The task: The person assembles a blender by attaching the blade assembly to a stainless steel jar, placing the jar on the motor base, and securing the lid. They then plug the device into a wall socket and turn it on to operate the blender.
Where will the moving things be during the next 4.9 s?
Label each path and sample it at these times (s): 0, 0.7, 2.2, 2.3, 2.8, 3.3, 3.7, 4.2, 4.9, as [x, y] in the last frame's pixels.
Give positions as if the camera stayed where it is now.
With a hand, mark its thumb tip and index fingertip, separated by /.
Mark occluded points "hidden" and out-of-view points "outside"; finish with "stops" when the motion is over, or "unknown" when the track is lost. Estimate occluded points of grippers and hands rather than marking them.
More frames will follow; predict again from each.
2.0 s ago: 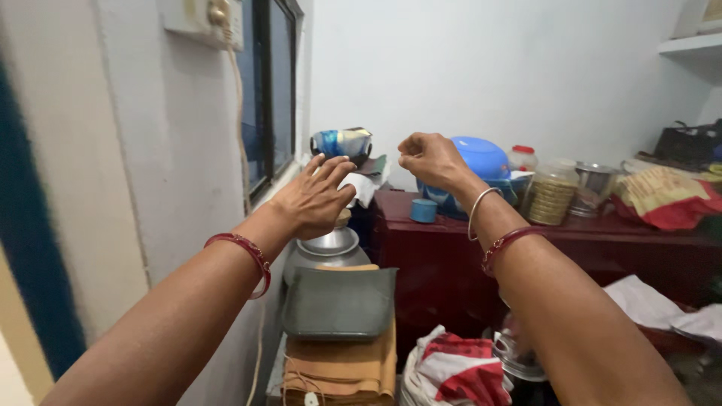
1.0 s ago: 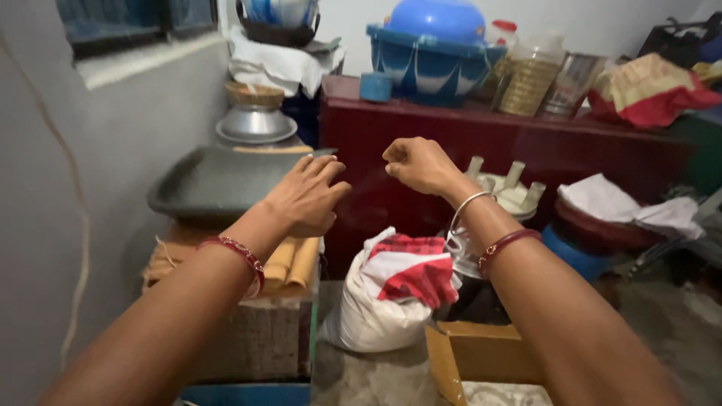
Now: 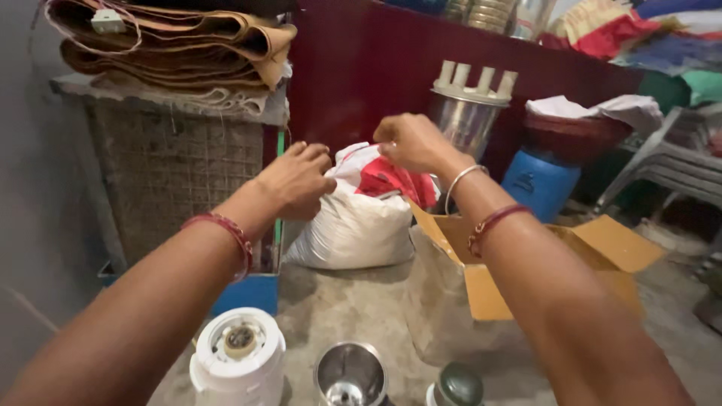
translucent grey-green dome blender lid: hidden outside outside outside outside outside outside outside [442, 373]
left hand: [309, 204]/[321, 195] [374, 268]/[390, 253] [431, 378]/[439, 378] [433, 386]/[440, 385] [474, 399]/[484, 401] outside/[515, 405] outside/[514, 399] [460, 392]/[487, 378] [378, 402]/[382, 344]
right hand: [382, 148]/[380, 138] [508, 239]/[502, 217] [525, 351]/[517, 335] [520, 362]/[507, 341] outside/[581, 404] outside outside [559, 387]/[550, 371] [451, 352]/[441, 324]

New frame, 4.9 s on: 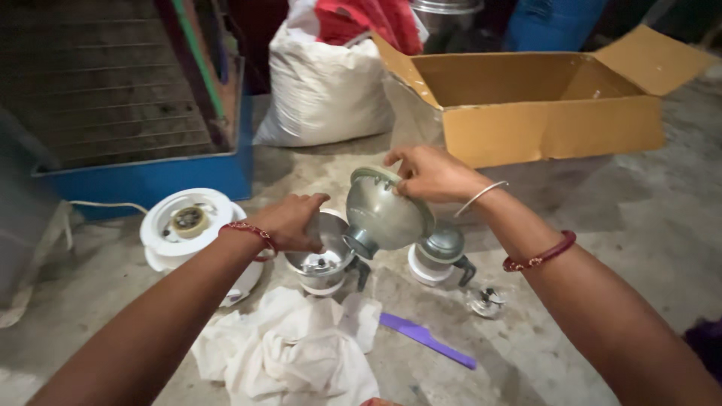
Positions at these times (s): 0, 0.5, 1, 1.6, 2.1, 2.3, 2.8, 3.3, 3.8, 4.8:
translucent grey-green dome blender lid: [385, 212] [305, 215] [288, 211] [288, 196] [300, 203] [306, 202] [316, 226] [317, 236] stops
left hand: [320, 251]/[327, 195] [267, 201]/[267, 178] [244, 187]/[255, 187] [244, 163]/[252, 168] [258, 168]/[265, 178] [265, 175]/[271, 184] [277, 214]/[280, 222] [280, 229]/[283, 231] [282, 231]/[286, 234] [281, 235]/[284, 235]
right hand: [398, 190]/[390, 163] [334, 185]/[323, 163] [324, 172]/[315, 159] [338, 148]/[337, 150] [344, 158]/[340, 160] [353, 169]/[348, 173] [358, 213]/[354, 211] [357, 222]/[352, 221] [357, 222]/[352, 224] [358, 226]/[353, 227]

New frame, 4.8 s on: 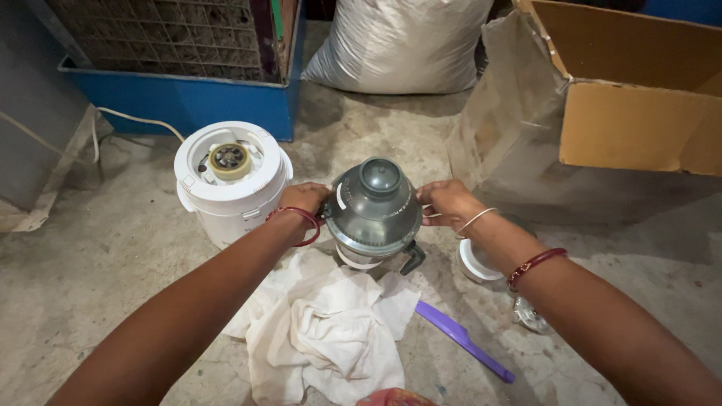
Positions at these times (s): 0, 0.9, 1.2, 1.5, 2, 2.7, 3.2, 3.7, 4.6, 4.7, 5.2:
left hand: [329, 190]/[332, 190] [325, 197]/[327, 207] [325, 197]/[327, 206] [326, 199]/[329, 208] [320, 211]/[323, 213] [327, 209]/[324, 211] [329, 205]/[328, 195] [327, 210]/[325, 204] [326, 212]/[329, 211] stops
right hand: [421, 197]/[414, 196] [419, 201]/[416, 206] [418, 201]/[416, 210] [420, 203]/[415, 212] [419, 202]/[412, 201] [424, 203]/[417, 195] [422, 202]/[420, 194] [420, 208]/[414, 219] [421, 218]/[419, 225] stops

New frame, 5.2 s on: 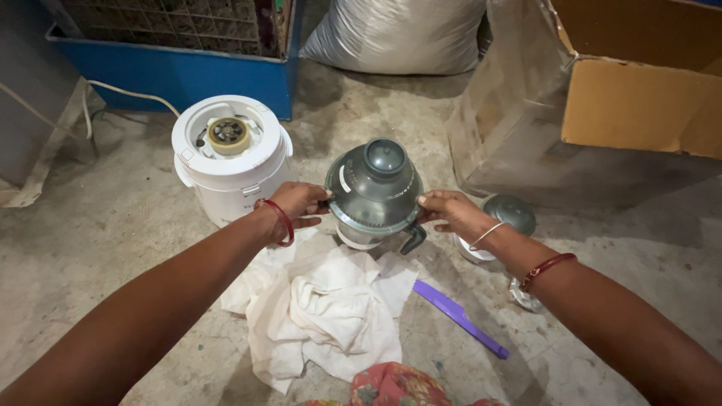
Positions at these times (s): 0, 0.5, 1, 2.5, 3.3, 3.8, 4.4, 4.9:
left hand: [328, 193]/[331, 192] [328, 196]/[329, 204] [321, 187]/[319, 193] [330, 200]/[318, 205] [334, 200]/[323, 183] [336, 198]/[326, 181] [301, 125]/[300, 104] [256, 99]/[262, 70]
right hand: [420, 199]/[419, 208] [423, 210]/[413, 218] [423, 211]/[419, 215] [401, 155]/[397, 153] [403, 157]/[400, 153] [406, 153]/[406, 153] [415, 122]/[410, 121] [396, 83]/[405, 93]

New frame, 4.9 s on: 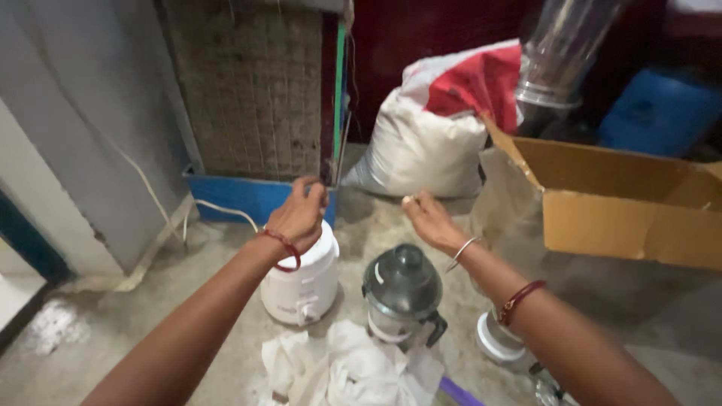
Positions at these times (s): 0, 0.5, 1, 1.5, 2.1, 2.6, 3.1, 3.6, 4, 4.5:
left hand: [318, 212]/[323, 196] [300, 152]/[312, 131] [310, 48]/[318, 42] outside outside outside unknown
right hand: [407, 200]/[414, 206] [384, 162]/[387, 162] [364, 53]/[366, 48] outside outside outside unknown

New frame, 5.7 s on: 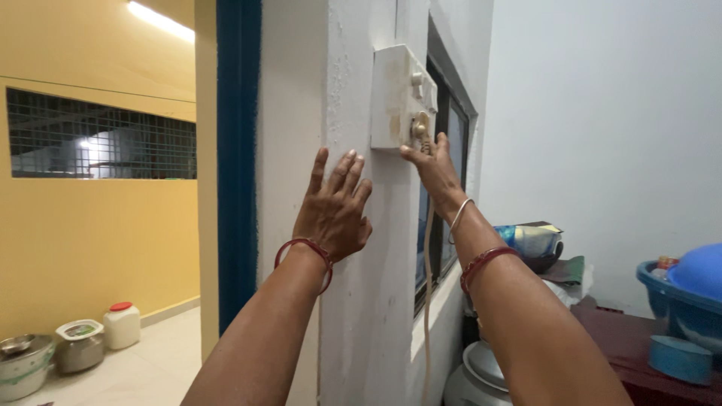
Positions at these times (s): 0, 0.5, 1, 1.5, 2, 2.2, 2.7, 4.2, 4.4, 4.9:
left hand: [359, 218]/[362, 184] [354, 214]/[360, 186] [353, 215]/[359, 189] [361, 221]/[365, 195] [357, 213]/[352, 188] [367, 212]/[349, 180] [422, 316]/[415, 291] outside/[493, 386] outside outside
right hand: [401, 151]/[445, 134] [400, 150]/[442, 136] [406, 142]/[422, 139] [411, 153]/[424, 148] [443, 183]/[477, 164] [481, 204]/[509, 184] [521, 258]/[526, 235] [565, 396]/[563, 367] [548, 393]/[543, 363] outside

